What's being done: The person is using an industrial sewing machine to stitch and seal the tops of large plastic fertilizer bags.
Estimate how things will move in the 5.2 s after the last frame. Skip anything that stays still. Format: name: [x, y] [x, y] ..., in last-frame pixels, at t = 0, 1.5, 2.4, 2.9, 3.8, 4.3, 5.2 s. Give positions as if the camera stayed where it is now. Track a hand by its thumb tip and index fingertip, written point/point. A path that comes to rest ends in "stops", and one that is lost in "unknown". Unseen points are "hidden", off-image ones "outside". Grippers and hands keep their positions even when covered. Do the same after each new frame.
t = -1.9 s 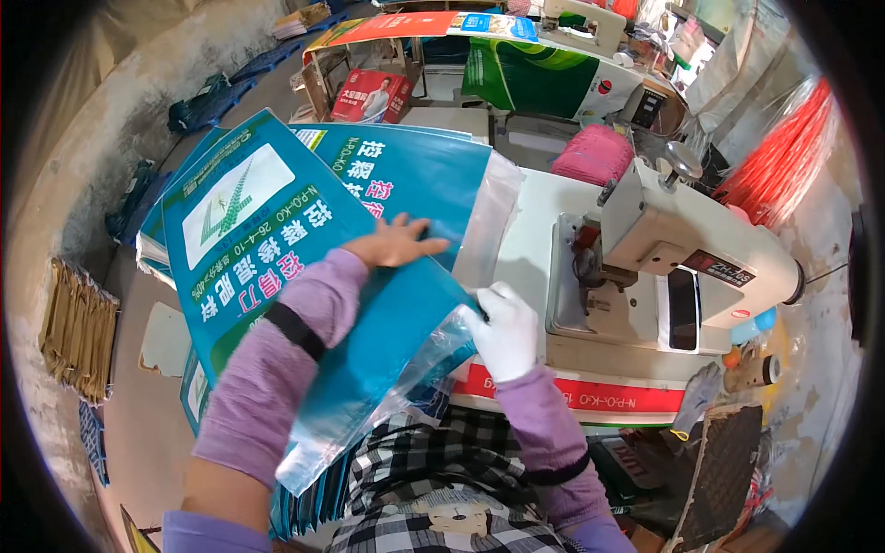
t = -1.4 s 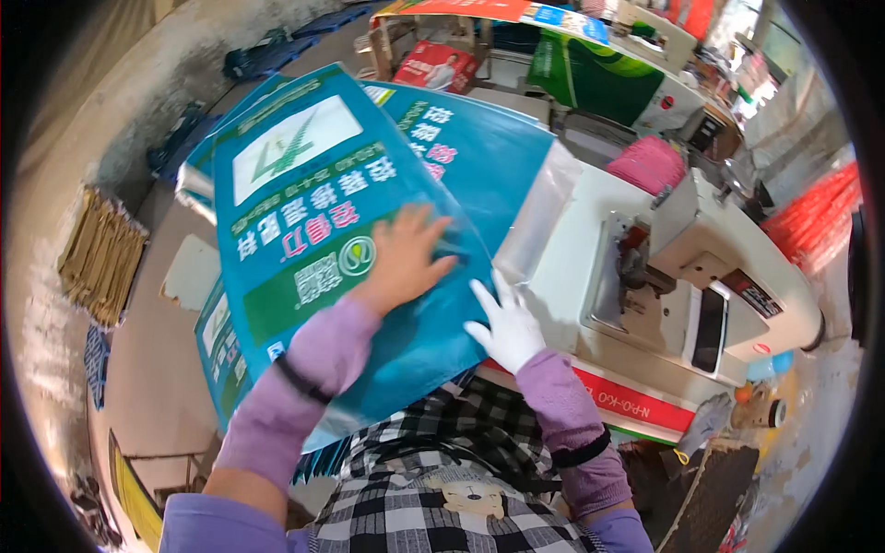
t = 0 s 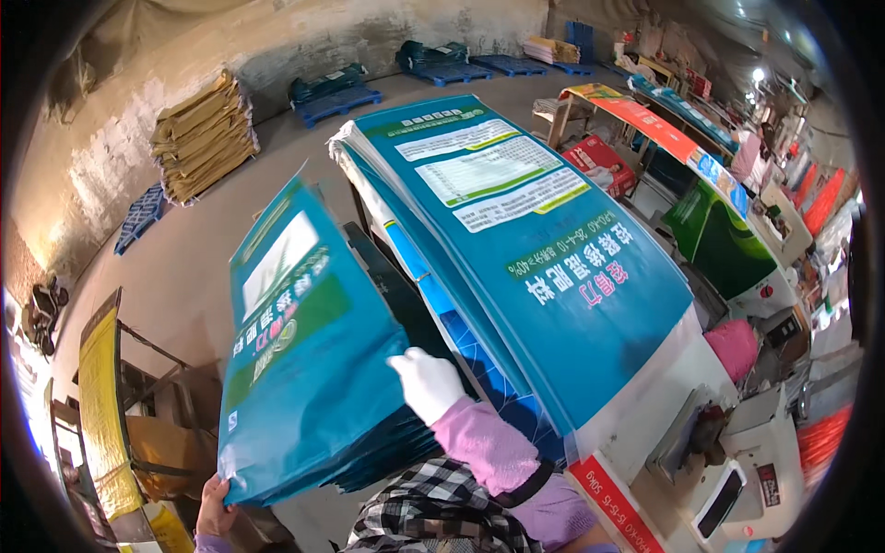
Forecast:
teal fertilizer bag: [307, 357] [554, 420] stops
teal fertilizer bag: [539, 242] [589, 264] [595, 273] [593, 273] [585, 279] [566, 273] [560, 302]
left hand: [227, 478]/[236, 466] [600, 398]/[605, 390] [602, 390]/[606, 369] [577, 372]/[566, 350] [568, 390]/[559, 390] [554, 395]/[552, 389] [446, 388]/[432, 385]
right hand: [407, 372]/[396, 365] [621, 453]/[618, 450] [618, 423]/[603, 428] [619, 409]/[619, 419] [585, 412]/[588, 408] [534, 393]/[539, 395] [635, 416]/[652, 409]

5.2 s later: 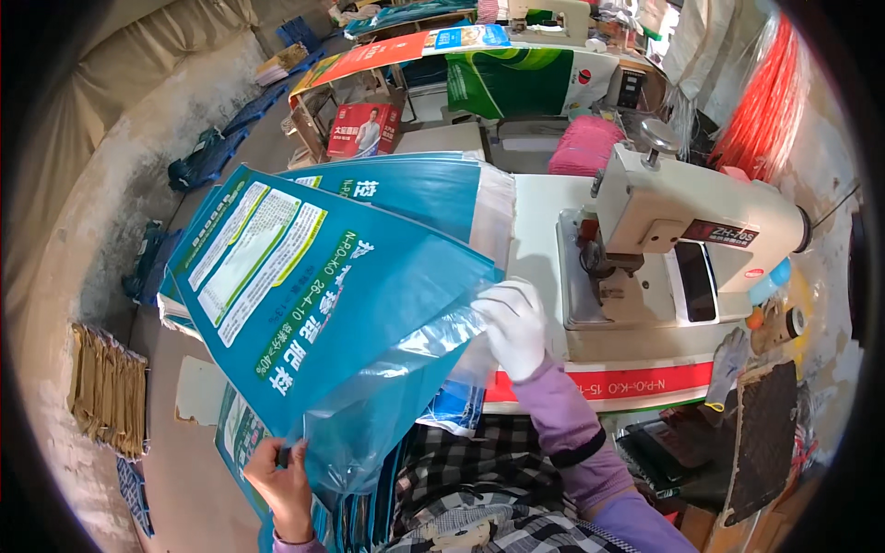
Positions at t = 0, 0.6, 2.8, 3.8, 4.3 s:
teal fertilizer bag: [332, 304] [322, 309] [356, 315] [334, 332] [466, 310]
left hand: [300, 446]/[288, 453] [276, 430]/[267, 447] [315, 466]/[303, 467] [175, 399]/[177, 387] [538, 233]/[553, 234]
right hand: [477, 322]/[478, 307] [431, 371]/[454, 337] [530, 319]/[561, 293] [429, 407]/[434, 394] [571, 435]/[573, 419]

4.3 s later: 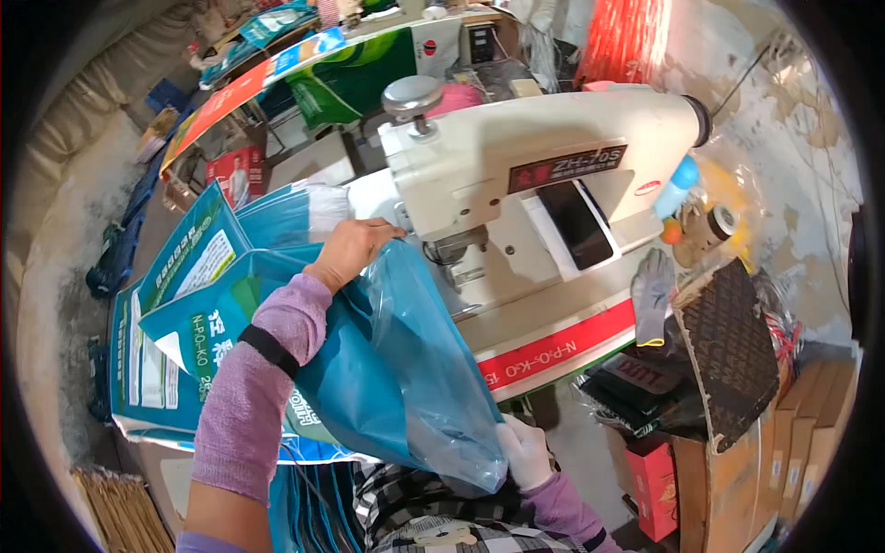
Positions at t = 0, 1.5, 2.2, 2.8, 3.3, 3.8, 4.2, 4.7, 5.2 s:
teal fertilizer bag: [332, 346] [312, 242] [324, 301] [313, 288] [318, 289] [329, 321] [368, 299] [345, 293] [326, 313]
left hand: [385, 239]/[401, 234] [388, 326]/[394, 307] [427, 443]/[442, 386] [385, 429]/[384, 380] [394, 414]/[392, 413] [424, 463]/[429, 455] [345, 369]/[357, 340] [374, 305]/[369, 306] [456, 431]/[445, 430]
right hand: [491, 431]/[492, 412] [465, 340]/[459, 317] [442, 362]/[421, 355] [410, 374]/[393, 370] [377, 419]/[368, 398] [445, 399]/[449, 362] [455, 414]/[457, 363] [442, 327]/[452, 286] [426, 432]/[415, 413]

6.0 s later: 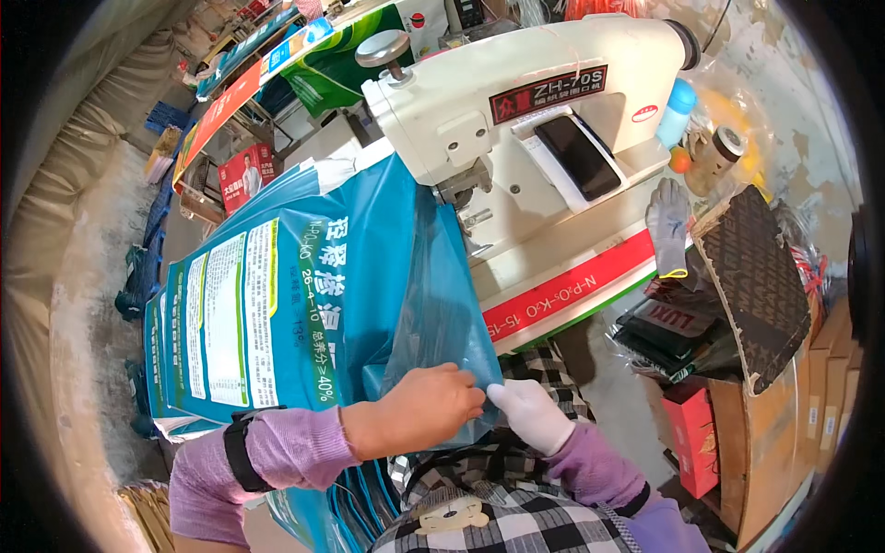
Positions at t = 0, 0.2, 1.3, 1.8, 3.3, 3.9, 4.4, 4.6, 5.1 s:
teal fertilizer bag: [332, 304] [328, 309] [324, 234] [277, 239] [285, 306] [294, 302] [297, 302] [299, 302] [318, 278]
left hand: [480, 420]/[461, 409] [475, 432]/[472, 422] [176, 239]/[182, 203] [92, 274]/[90, 253] [419, 300]/[424, 281] [462, 291]/[461, 288] [467, 282]/[449, 281] [474, 280]/[453, 279] [391, 353]/[371, 298]
right hand: [493, 389]/[482, 394] [476, 339]/[480, 328] [464, 277]/[469, 244] [390, 309]/[380, 299] [448, 321]/[449, 314] [499, 369]/[477, 350] [461, 432]/[464, 415] [463, 447]/[468, 434] [478, 371]/[497, 363]

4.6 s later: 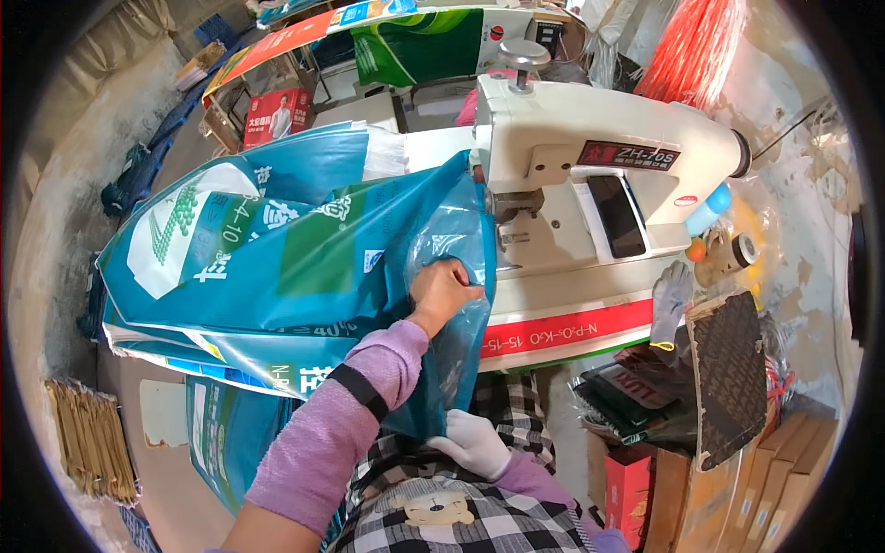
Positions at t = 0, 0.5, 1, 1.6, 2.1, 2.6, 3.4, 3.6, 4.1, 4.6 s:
teal fertilizer bag: [304, 256] [339, 235] [302, 198] [223, 328] [237, 318] [234, 332] [241, 330] [235, 330] [151, 436] [177, 506]
left hand: [480, 291]/[460, 284] [392, 336]/[397, 276] [216, 314]/[224, 275] [265, 248]/[263, 227] [333, 244]/[296, 226] [298, 309]/[282, 279] [279, 492]/[287, 483] [303, 474]/[317, 471] [164, 528]/[179, 533] outside
right hand: [430, 448]/[435, 436] [465, 378]/[482, 376] [378, 322]/[383, 318] [351, 319]/[340, 291] [401, 324]/[411, 330] [391, 337]/[376, 317] [349, 414]/[336, 390] [447, 274]/[433, 263] [289, 368]/[267, 363] [236, 457]/[226, 466]

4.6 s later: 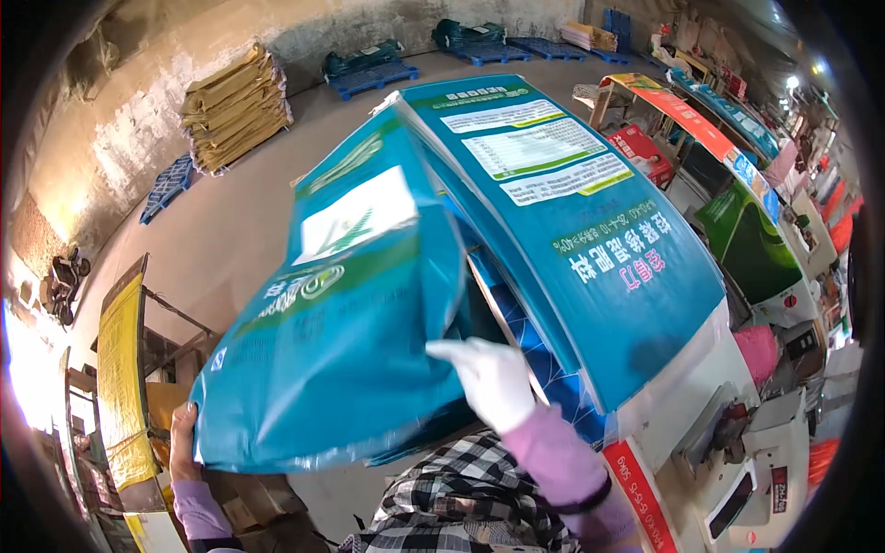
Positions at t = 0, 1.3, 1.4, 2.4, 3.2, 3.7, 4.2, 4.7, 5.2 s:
teal fertilizer bag: [346, 304] [451, 328] stops
dark brown plywood board: outside outside outside outside outside [423, 317] [429, 372] [429, 382] [435, 396]
left hand: [195, 397]/[211, 398] [374, 374]/[378, 377] [404, 360]/[405, 360] [509, 395]/[505, 397] [363, 419]/[364, 412] [362, 431]/[362, 419] [365, 433]/[359, 419] [350, 426]/[351, 429] [354, 413]/[343, 399]
right hand: [465, 359]/[443, 349] [534, 464]/[535, 452] [536, 481]/[536, 471] unknown

